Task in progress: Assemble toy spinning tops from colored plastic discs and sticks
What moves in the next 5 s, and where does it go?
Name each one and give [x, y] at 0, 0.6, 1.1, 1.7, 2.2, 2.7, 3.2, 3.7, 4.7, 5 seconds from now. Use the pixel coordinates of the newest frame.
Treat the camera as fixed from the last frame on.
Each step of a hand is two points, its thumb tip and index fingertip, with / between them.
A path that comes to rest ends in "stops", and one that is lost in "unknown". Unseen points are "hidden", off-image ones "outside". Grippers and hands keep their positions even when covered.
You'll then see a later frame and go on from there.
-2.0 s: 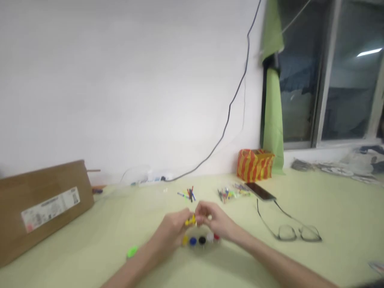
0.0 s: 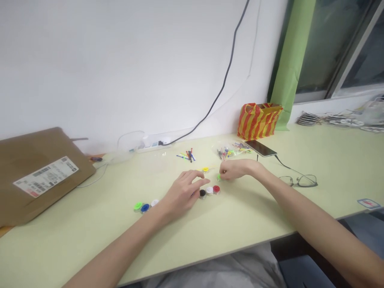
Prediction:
green plastic disc: [220, 176] [210, 172] [179, 168] [159, 160] [163, 160] [157, 156] [183, 166] [191, 172] [191, 174] [193, 175]
green plastic stick: hidden hidden hidden hidden [195, 143] [213, 150] [199, 161] [195, 168] [195, 166] [195, 170]
left hand: [197, 188]/[211, 185] [198, 182]/[201, 174] [183, 173]/[183, 174] [160, 161]/[161, 161] [164, 163]/[166, 162] [158, 159]/[157, 157] [181, 169]/[184, 166] [190, 176]/[193, 173] [192, 177]/[194, 174] [193, 180]/[196, 175]
right hand: [225, 179]/[231, 179] [211, 172]/[223, 172] [200, 150]/[200, 152] [206, 153]/[205, 156] [199, 146]/[197, 147] [215, 151]/[214, 151] [198, 162]/[200, 164] [193, 169]/[197, 169] [194, 171]/[198, 168] [195, 176]/[199, 171]

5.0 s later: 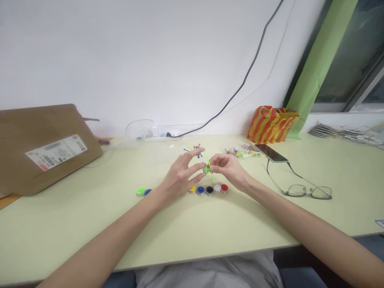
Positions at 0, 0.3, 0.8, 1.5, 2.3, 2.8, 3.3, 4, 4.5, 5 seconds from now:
green plastic disc: [207, 169] [212, 172] [207, 167] [214, 173] [214, 168] [213, 164] stops
green plastic stick: [209, 164] [214, 166] [208, 168] [209, 172] [208, 167] [208, 163] [211, 165] stops
red plastic disc: [224, 188] [224, 188] [224, 188] [224, 188] [224, 188] [224, 188] [225, 188] [226, 178] [221, 176] [212, 170]
left hand: [203, 174]/[207, 170] [205, 176]/[211, 173] [209, 174]/[206, 169] [192, 163]/[177, 174] [185, 166]/[178, 169] [185, 168]/[179, 171] [186, 173]/[182, 174] [191, 174]/[186, 178] [194, 175]/[187, 180] [206, 178]/[207, 170]
right hand: [208, 170]/[210, 166] [213, 170]/[214, 170] [210, 168]/[208, 166] [218, 171]/[215, 174] [216, 167]/[212, 164] [215, 162]/[212, 162] [221, 190]/[225, 188] [227, 180]/[226, 182] [224, 176]/[220, 181] [215, 170]/[212, 173]

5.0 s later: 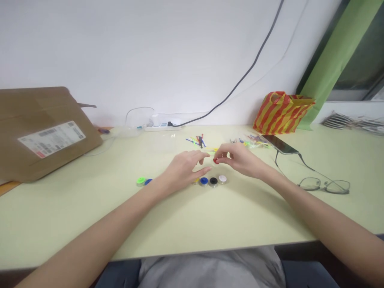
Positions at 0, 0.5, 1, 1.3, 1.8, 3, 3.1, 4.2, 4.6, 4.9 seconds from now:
red plastic disc: [216, 160] [195, 154] hidden hidden hidden [186, 148] [187, 148] stops
red plastic stick: hidden hidden hidden hidden hidden hidden hidden [201, 138] [203, 136] [204, 129]
left hand: [209, 169]/[210, 160] [201, 157]/[197, 157] [192, 164]/[199, 163] [196, 170]/[203, 164] [196, 165]/[205, 161] [190, 152]/[186, 151] stops
right hand: [219, 161]/[216, 164] [201, 147]/[198, 151] [192, 171]/[191, 171] [188, 176]/[193, 177] [197, 169]/[192, 174] [205, 140]/[205, 140] [205, 140]/[205, 140] [202, 140]/[204, 140] [200, 135]/[203, 137] [204, 128]/[206, 129]

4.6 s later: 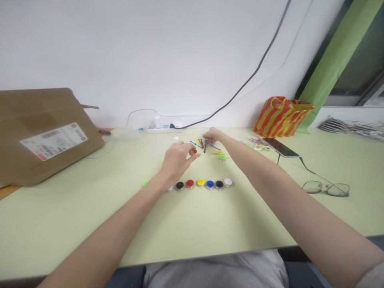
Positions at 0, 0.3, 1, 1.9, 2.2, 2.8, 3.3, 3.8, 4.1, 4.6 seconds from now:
red plastic disc: [194, 150] [194, 150] [196, 151] [209, 157] [211, 163] stops
red plastic stick: [205, 138] [207, 132] [207, 123] [223, 160] [218, 156] [215, 160] [218, 164] [217, 165] [216, 161] [218, 164]
left hand: [199, 154]/[194, 154] [199, 154]/[195, 155] [200, 156]/[196, 156] [215, 160]/[210, 160] [214, 165]/[210, 167] [216, 167]/[205, 170] stops
right hand: [202, 137]/[205, 139] [206, 130]/[208, 132] [208, 119]/[209, 121] [222, 156]/[223, 152] [217, 161]/[218, 161] [215, 160]/[216, 162] stops

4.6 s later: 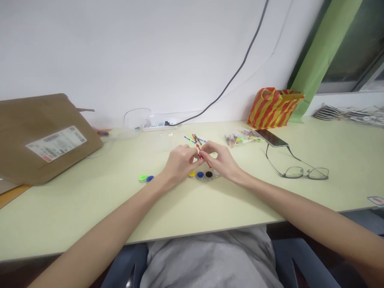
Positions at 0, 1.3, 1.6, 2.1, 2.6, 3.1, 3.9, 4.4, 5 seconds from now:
red plastic disc: [200, 157] [199, 153] [198, 151] [198, 152] [198, 153] [198, 153] [206, 161] [203, 154] [214, 142]
red plastic stick: [204, 157] [205, 156] [205, 156] [206, 158] [205, 159] [206, 160] [209, 164] [206, 160] [218, 143]
left hand: [204, 159]/[194, 163] [204, 156]/[196, 159] [204, 156]/[196, 159] [204, 159]/[196, 161] [205, 159]/[198, 162] [205, 159]/[197, 163] [210, 165]/[204, 167] [209, 160]/[199, 163] [194, 150]/[200, 141]
right hand: [202, 153]/[201, 156] [200, 153]/[203, 154] [198, 154]/[204, 154] [199, 157]/[205, 156] [198, 157]/[205, 157] [199, 158]/[205, 157] [204, 164]/[210, 165] [203, 157]/[208, 163] [215, 141]/[213, 145]

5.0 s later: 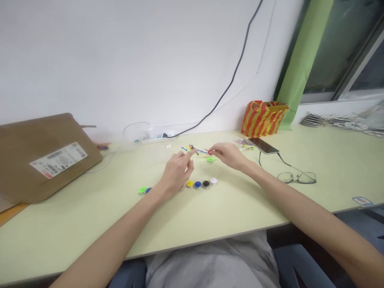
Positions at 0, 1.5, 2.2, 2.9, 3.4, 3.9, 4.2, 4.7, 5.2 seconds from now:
red plastic disc: [211, 152] hidden hidden hidden hidden hidden hidden [213, 164] [213, 164]
red plastic stick: [214, 153] hidden hidden hidden hidden hidden hidden [207, 163] [207, 163]
white plastic disc: [214, 181] [214, 177] [209, 172] [209, 170] [209, 169] [202, 160] [195, 164] stops
left hand: [191, 161]/[197, 152] [197, 170]/[204, 171] [196, 169]/[204, 169] [196, 169]/[204, 168] [197, 170]/[204, 167] [200, 171]/[199, 168] [200, 168]/[200, 164] [194, 166]/[194, 163] [197, 169]/[196, 165]
right hand: [211, 152]/[209, 155] [213, 177]/[214, 177] [209, 178]/[211, 175] [209, 177]/[209, 174] [208, 174]/[209, 172] [202, 163]/[204, 161] [197, 167]/[200, 160] [207, 146]/[204, 142] [196, 151]/[196, 149]

